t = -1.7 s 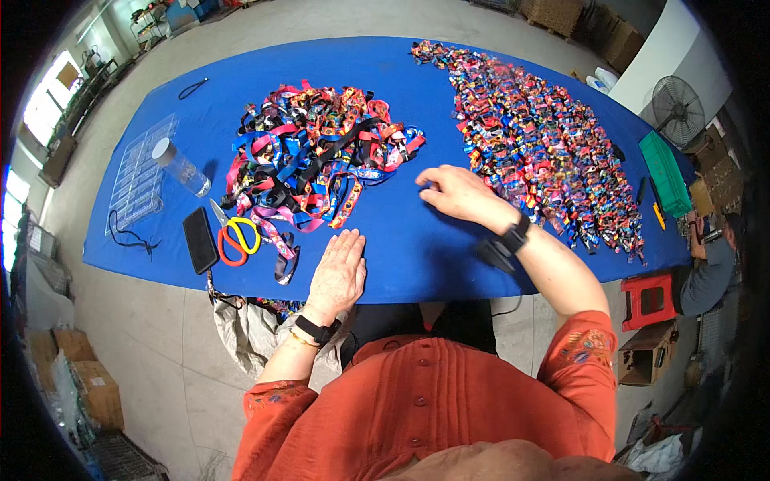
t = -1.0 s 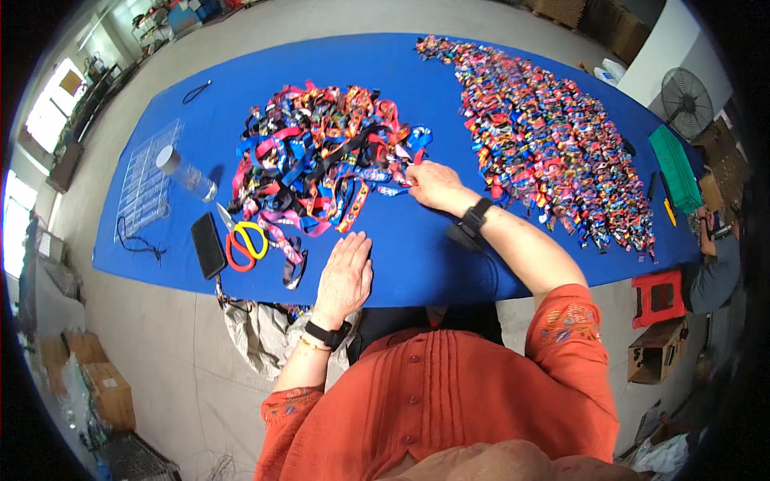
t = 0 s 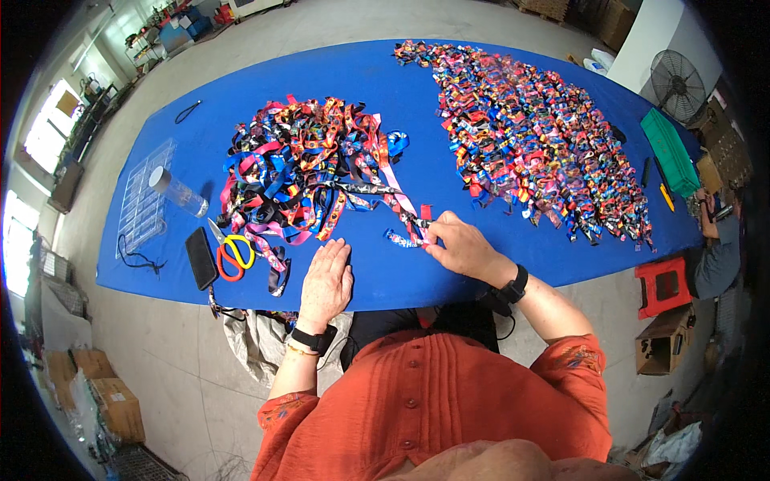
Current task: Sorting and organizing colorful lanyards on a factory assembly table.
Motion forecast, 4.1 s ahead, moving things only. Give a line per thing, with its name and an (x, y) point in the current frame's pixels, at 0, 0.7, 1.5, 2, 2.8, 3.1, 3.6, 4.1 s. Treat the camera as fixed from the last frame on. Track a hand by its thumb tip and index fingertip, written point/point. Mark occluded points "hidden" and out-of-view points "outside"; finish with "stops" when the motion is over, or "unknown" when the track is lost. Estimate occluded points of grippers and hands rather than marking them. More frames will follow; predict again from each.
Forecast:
red patterned lanyard: (426, 219) (413, 259) (362, 252) (322, 249) (397, 263) (409, 271) (410, 253) (406, 259)
pink patterned lanyard: (408, 220) (392, 232) (408, 226) (412, 225) stops
left hand: (346, 269)/(346, 247) (401, 278)/(413, 259) (319, 258)/(320, 262) (336, 261)/(334, 265) (369, 274)/(368, 274) (394, 278)/(392, 276) (385, 257)/(381, 231) (382, 237)/(388, 227)
right hand: (431, 246)/(437, 241) (415, 292)/(416, 283) (437, 245)/(441, 240) (440, 236)/(437, 225) (450, 251)/(449, 245) (414, 278)/(401, 264) (415, 258)/(411, 257) (412, 250)/(402, 244)

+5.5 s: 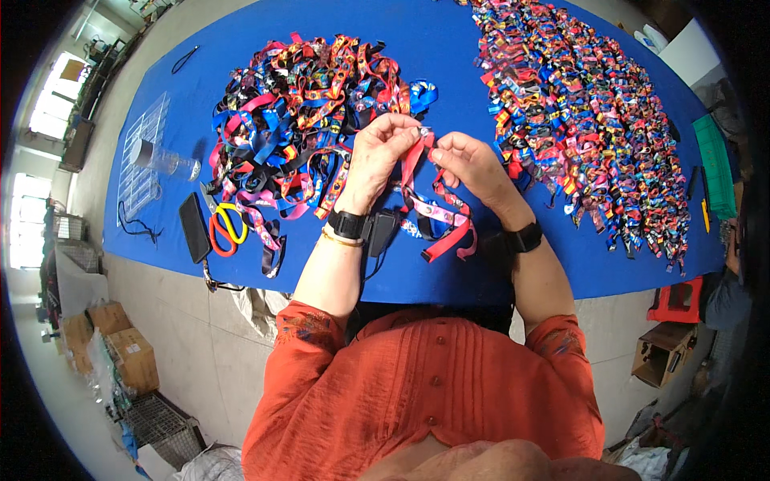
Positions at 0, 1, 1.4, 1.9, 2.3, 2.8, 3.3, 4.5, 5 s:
red patterned lanyard: (423, 162) (421, 174) (420, 178) (420, 184) (422, 186) (422, 191) (411, 177) (441, 169) (431, 178)
left hand: (415, 132)/(417, 126) (422, 144)/(422, 144) (421, 152)/(422, 151) (419, 160)/(421, 158) (419, 163)/(422, 163) (427, 173)/(426, 176) (401, 147)/(405, 156) (368, 136)/(378, 134) (396, 162)/(396, 160)
right hand: (434, 153)/(434, 158) (439, 145)/(433, 154) (429, 161)/(433, 170) (428, 162)/(435, 176) (427, 166)/(433, 176) (433, 158)/(430, 159) (421, 177)/(419, 174) (442, 151)/(441, 145) (441, 152)/(439, 155)

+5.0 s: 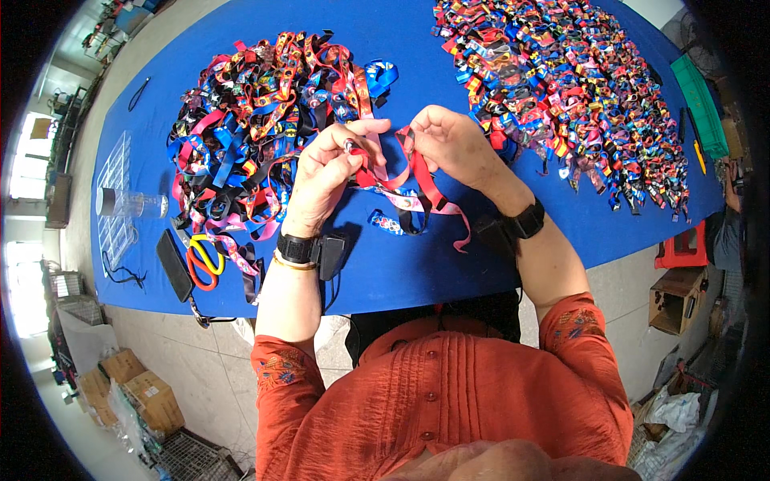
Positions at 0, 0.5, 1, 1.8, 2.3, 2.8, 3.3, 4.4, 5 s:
red patterned lanyard: (404, 166) (398, 163) (397, 165) (397, 152) (391, 151) (396, 159) (395, 163) stops
left hand: (360, 156)/(359, 153) (361, 150)/(358, 151) (370, 151)/(365, 152) (358, 140)/(359, 134) (354, 135)/(353, 142) (370, 140)/(379, 152) (387, 152)/(389, 164) (369, 142)/(374, 138) (360, 139)/(366, 134)
right hand: (411, 135)/(410, 139) (407, 145)/(406, 147) (398, 147)/(402, 154) (413, 123)/(414, 124) (416, 123)/(415, 119) (410, 129)/(408, 126) (404, 137)/(402, 134) (409, 134)/(404, 121) (405, 140)/(402, 116)

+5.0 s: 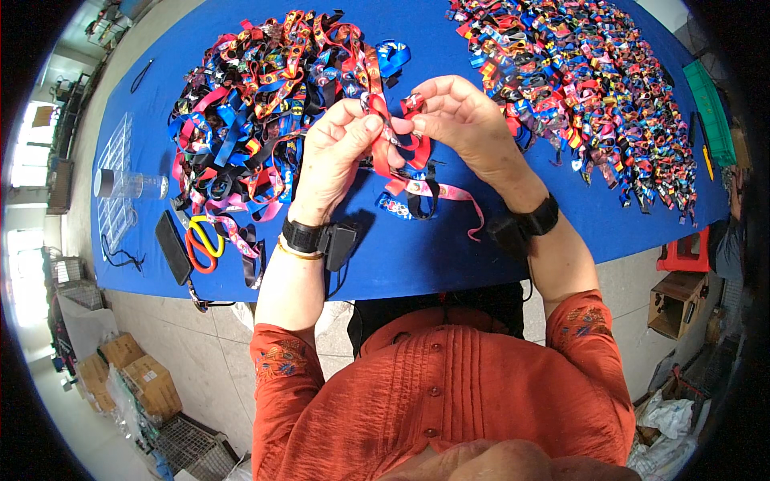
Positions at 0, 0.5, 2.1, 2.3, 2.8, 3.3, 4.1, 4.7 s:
red patterned lanyard: (403, 144) (402, 145) (402, 147) (401, 146) (394, 145) (408, 153) (410, 159) (402, 148)
left hand: (371, 118)/(378, 113) (376, 117)/(375, 119) (381, 119)/(377, 114) (379, 118)/(368, 115) (386, 128)/(374, 123) (398, 146)/(400, 131) (406, 148)/(401, 143) (397, 132)/(389, 133)
right hand: (419, 120)/(416, 96) (421, 121)/(420, 95) (426, 118)/(415, 111) (425, 119)/(416, 109) (415, 138)/(408, 113) (415, 150)/(410, 118) (413, 127)/(409, 128) (411, 142)/(415, 140)

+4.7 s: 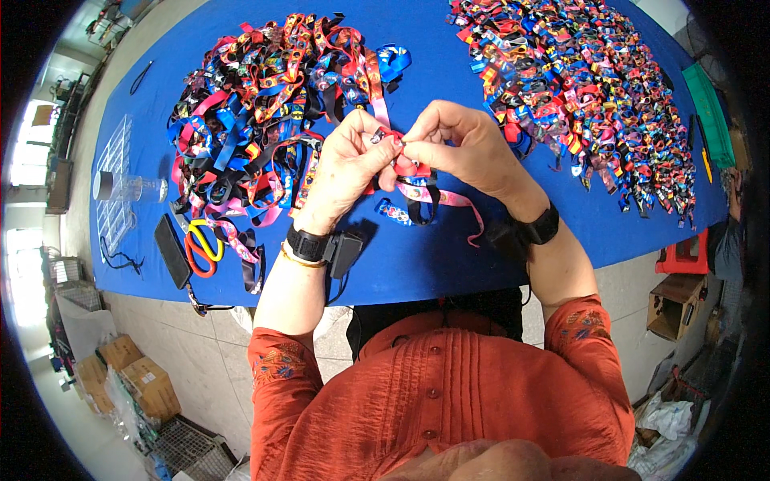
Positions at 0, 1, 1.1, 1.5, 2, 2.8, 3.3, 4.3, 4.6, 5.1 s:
red patterned lanyard: (402, 154) (400, 146) (402, 146) (408, 145) (398, 142) (416, 159) (421, 164) (414, 160) (412, 158) (408, 149)
left hand: (397, 138)/(389, 139) (398, 153)/(373, 149) (398, 155)/(374, 150) (402, 156)/(382, 150) (401, 146)/(382, 148) (403, 158)/(386, 159) (403, 163)/(388, 164) (412, 167)/(391, 165) stops
right hand: (411, 149)/(415, 146) (412, 165)/(401, 126) (411, 166)/(400, 127) (414, 160)/(402, 130) (406, 160)/(400, 129) (415, 136)/(405, 155) (417, 151)/(410, 164) (422, 140)/(414, 153) (416, 139)/(412, 150) (422, 127)/(421, 137)

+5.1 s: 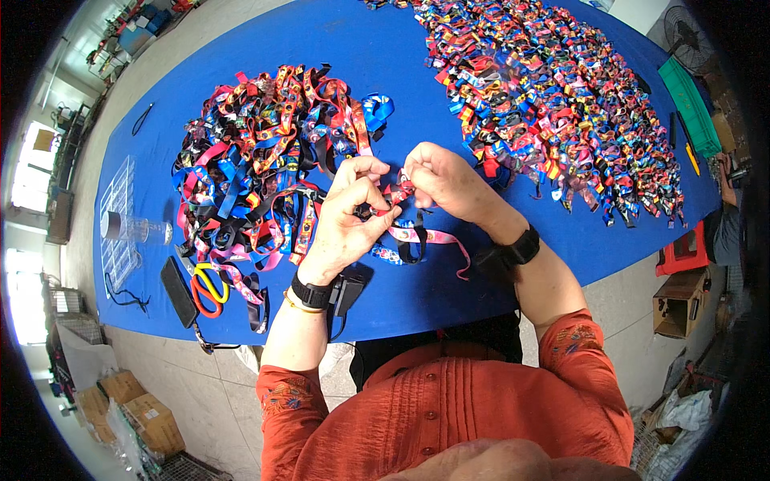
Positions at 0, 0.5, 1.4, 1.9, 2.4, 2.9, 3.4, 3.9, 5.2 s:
red patterned lanyard: (395, 194) (395, 176) (387, 201) (383, 205) (396, 211) (396, 209) (402, 205) (396, 178) (396, 180)
left hand: (398, 213)/(384, 210) (389, 201)/(376, 198) (383, 186)/(390, 178) (381, 187)/(386, 188) (393, 206)/(393, 209) (395, 203)/(387, 210) (396, 203)/(392, 206) (366, 176)/(377, 180) (379, 193)/(376, 186)
right hand: (406, 172)/(407, 181) (415, 152)/(415, 157) (403, 169)/(402, 172) (400, 182)/(394, 179) (401, 185)/(399, 185) (402, 188)/(395, 183) (404, 184)/(399, 181) (405, 169)/(402, 167) (406, 158)/(408, 169)

